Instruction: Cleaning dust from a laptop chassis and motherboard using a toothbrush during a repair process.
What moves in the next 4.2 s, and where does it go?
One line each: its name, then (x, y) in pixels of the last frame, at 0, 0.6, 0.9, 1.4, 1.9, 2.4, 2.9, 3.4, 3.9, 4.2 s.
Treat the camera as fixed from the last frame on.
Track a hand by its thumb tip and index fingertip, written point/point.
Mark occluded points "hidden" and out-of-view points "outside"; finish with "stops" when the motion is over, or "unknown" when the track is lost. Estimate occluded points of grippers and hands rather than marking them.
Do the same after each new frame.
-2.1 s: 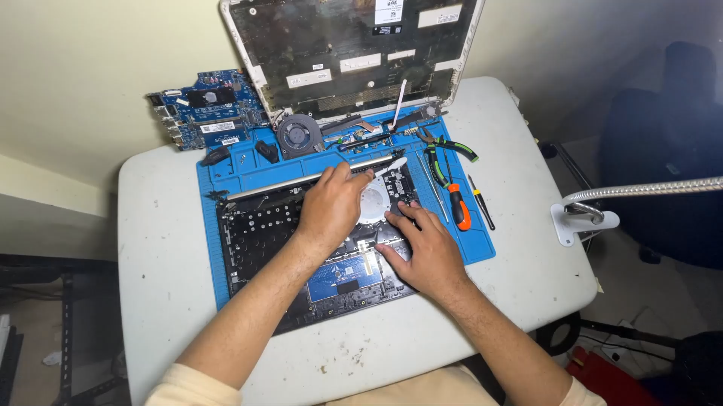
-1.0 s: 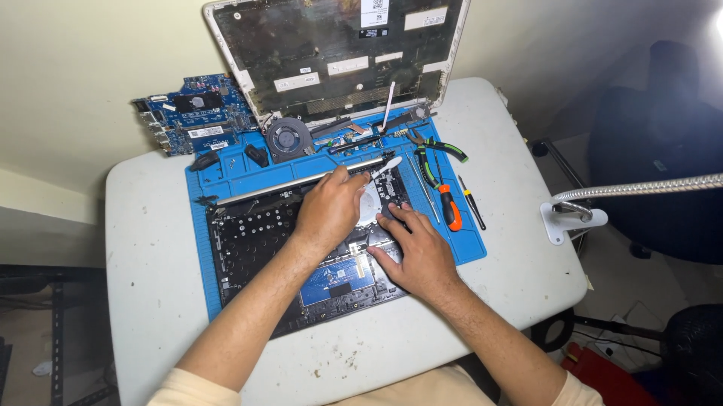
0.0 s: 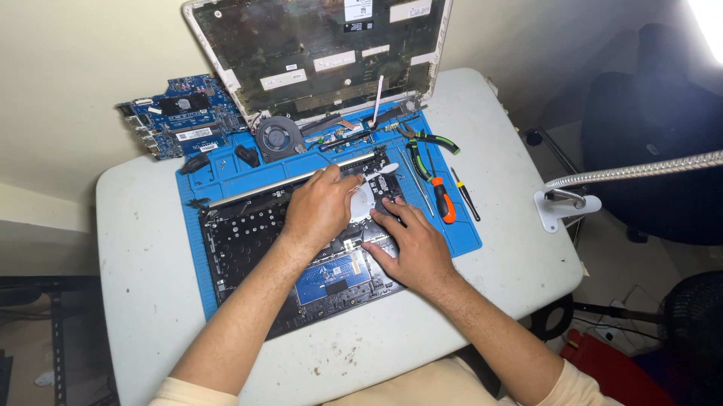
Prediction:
white toothbrush with dark grip: (371, 177) (378, 195) (386, 218) (382, 204) (397, 257) (404, 270) (373, 242) (337, 275) (310, 291) (266, 284)
left hand: (354, 191)/(357, 186) (357, 206)/(361, 203) (365, 231)/(368, 230) (361, 218)/(364, 221) (375, 267)/(381, 271) (378, 283)/(388, 284) (349, 254)/(357, 257) (313, 288)/(329, 288) (281, 305)/(293, 301) (249, 303)/(252, 302)
right hand: (368, 245)/(371, 215) (373, 241)/(390, 228) (400, 288)/(415, 240) (404, 288)/(429, 241) (404, 289)/(441, 241) (403, 287)/(439, 239) (404, 289)/(438, 240) (404, 290)/(434, 240) (390, 298)/(400, 251) (352, 318)/(343, 240)

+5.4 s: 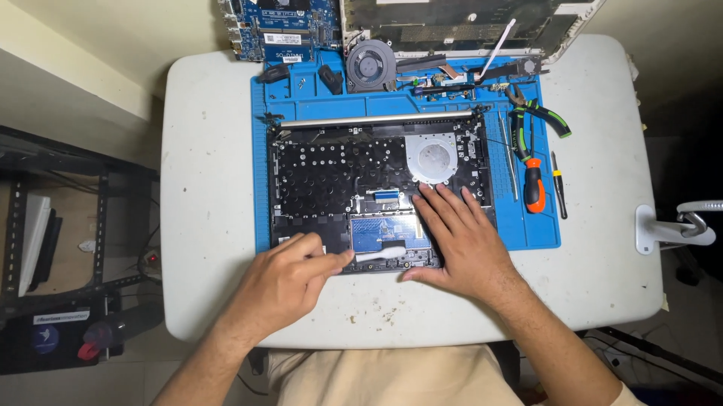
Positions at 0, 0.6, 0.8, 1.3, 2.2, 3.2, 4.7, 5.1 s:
white toothbrush with dark grip: (361, 257) (367, 268) (366, 284) (380, 264) (335, 267) (292, 228) (264, 208) (261, 196)
left hand: (323, 263)/(350, 254) (330, 273)/(357, 264) (333, 287)/(354, 281) (341, 271)/(370, 259) (314, 278)/(326, 267) (272, 247)/(280, 229) (245, 225)/(253, 219) (239, 215)/(251, 206)

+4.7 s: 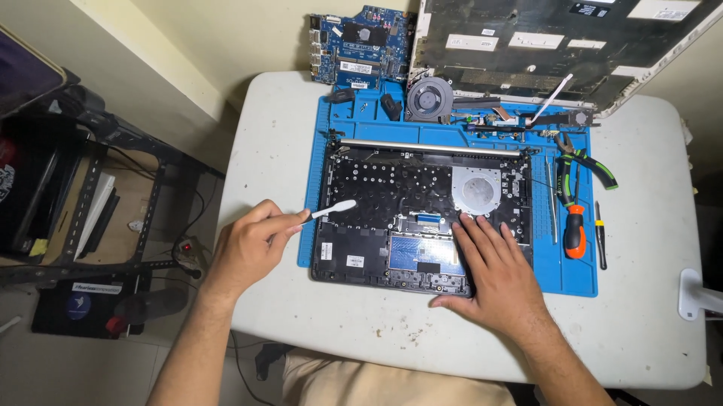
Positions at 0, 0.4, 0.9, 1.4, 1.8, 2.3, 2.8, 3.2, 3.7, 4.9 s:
white toothbrush with dark grip: (317, 213) (317, 202) (360, 211) (295, 219) (350, 215) (308, 210) (293, 190) (363, 230) (345, 203) (349, 214)
left hand: (298, 226)/(306, 222) (295, 216)/(307, 209) (339, 219)/(346, 215) (272, 228)/(282, 222) (332, 220)/(338, 217) (289, 219)/(296, 211) (278, 206)/(281, 198) (347, 241)/(351, 235) (332, 216)/(337, 211) (322, 220)/(339, 213)

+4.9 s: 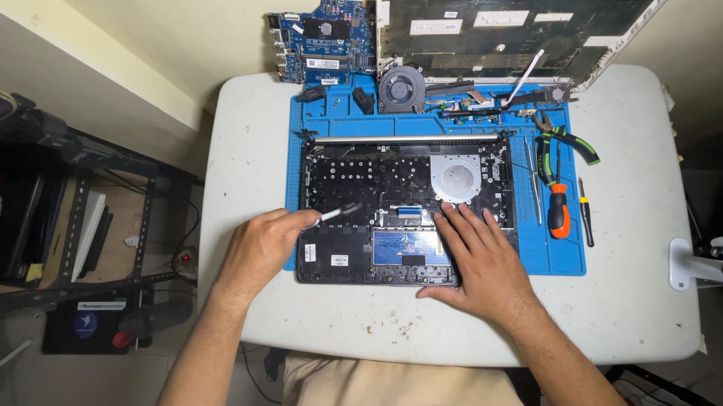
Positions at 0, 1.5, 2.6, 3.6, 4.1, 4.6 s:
white toothbrush with dark grip: (327, 215) (338, 186) (388, 184) (422, 178) (431, 210) (444, 205)
left hand: (300, 225)/(317, 216) (307, 206)/(330, 202) (353, 199)/(374, 203) (386, 195)/(405, 198) (392, 219)/(412, 223) (406, 206)/(427, 212)
right hand: (415, 298)/(435, 217) (415, 297)/(435, 218) (415, 297)/(435, 219) (422, 307)/(458, 274) stops

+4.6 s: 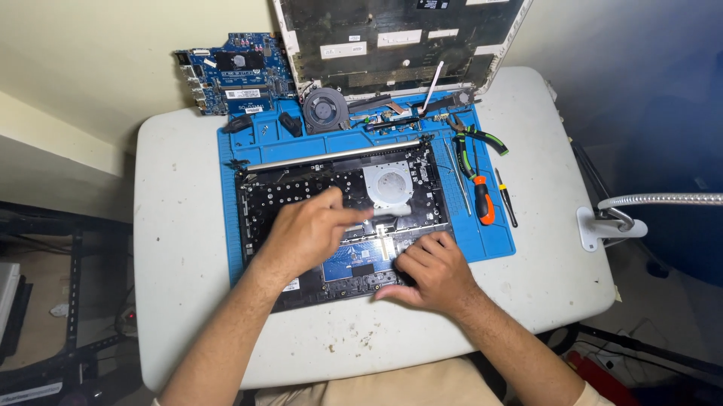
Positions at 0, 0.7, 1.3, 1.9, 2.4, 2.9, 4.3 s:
white toothbrush with dark grip: (378, 212) (320, 171) (408, 151) (417, 149) (325, 184) (236, 190) (204, 220)
left hand: (344, 219)/(365, 222) (288, 183)/(304, 189) (376, 163)/(394, 166) (390, 165)/(408, 163) (293, 203)/(312, 201) (205, 213)/(229, 203) (183, 245)/(195, 231)
right hand: (371, 297)/(405, 273) (371, 304)/(383, 234) stops

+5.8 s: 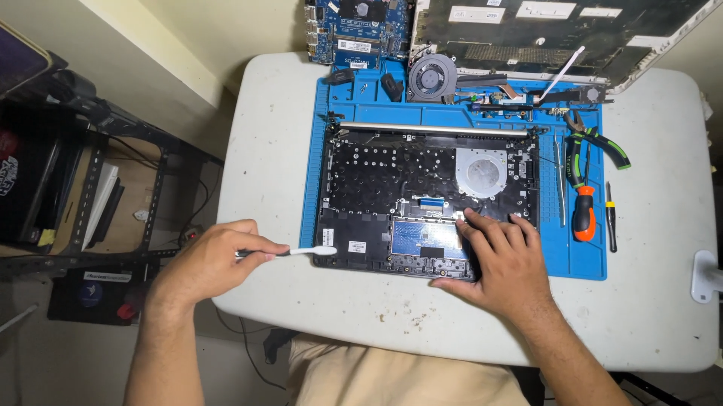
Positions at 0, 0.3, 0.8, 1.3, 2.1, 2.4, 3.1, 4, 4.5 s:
white toothbrush with dark grip: (295, 251) (306, 268) (341, 264) (347, 267) (432, 268) (434, 272) (520, 262) (488, 267) (506, 231)
left hand: (268, 253)/(280, 251) (279, 267)/(291, 265) (312, 266)/(325, 266) (312, 269)/(338, 264) (391, 271)/(421, 267) (393, 275)/(425, 271) (483, 265)/(502, 268) (444, 270)/(478, 264) (466, 243)/(491, 238)
right hand: (429, 281)/(458, 225) (430, 281)/(459, 225) (429, 281)/(459, 225) (463, 302)/(476, 223) (495, 286)/(518, 226) (503, 294)/(528, 224) (507, 287)/(539, 232) (513, 291)/(543, 229) (510, 283)/(549, 224)

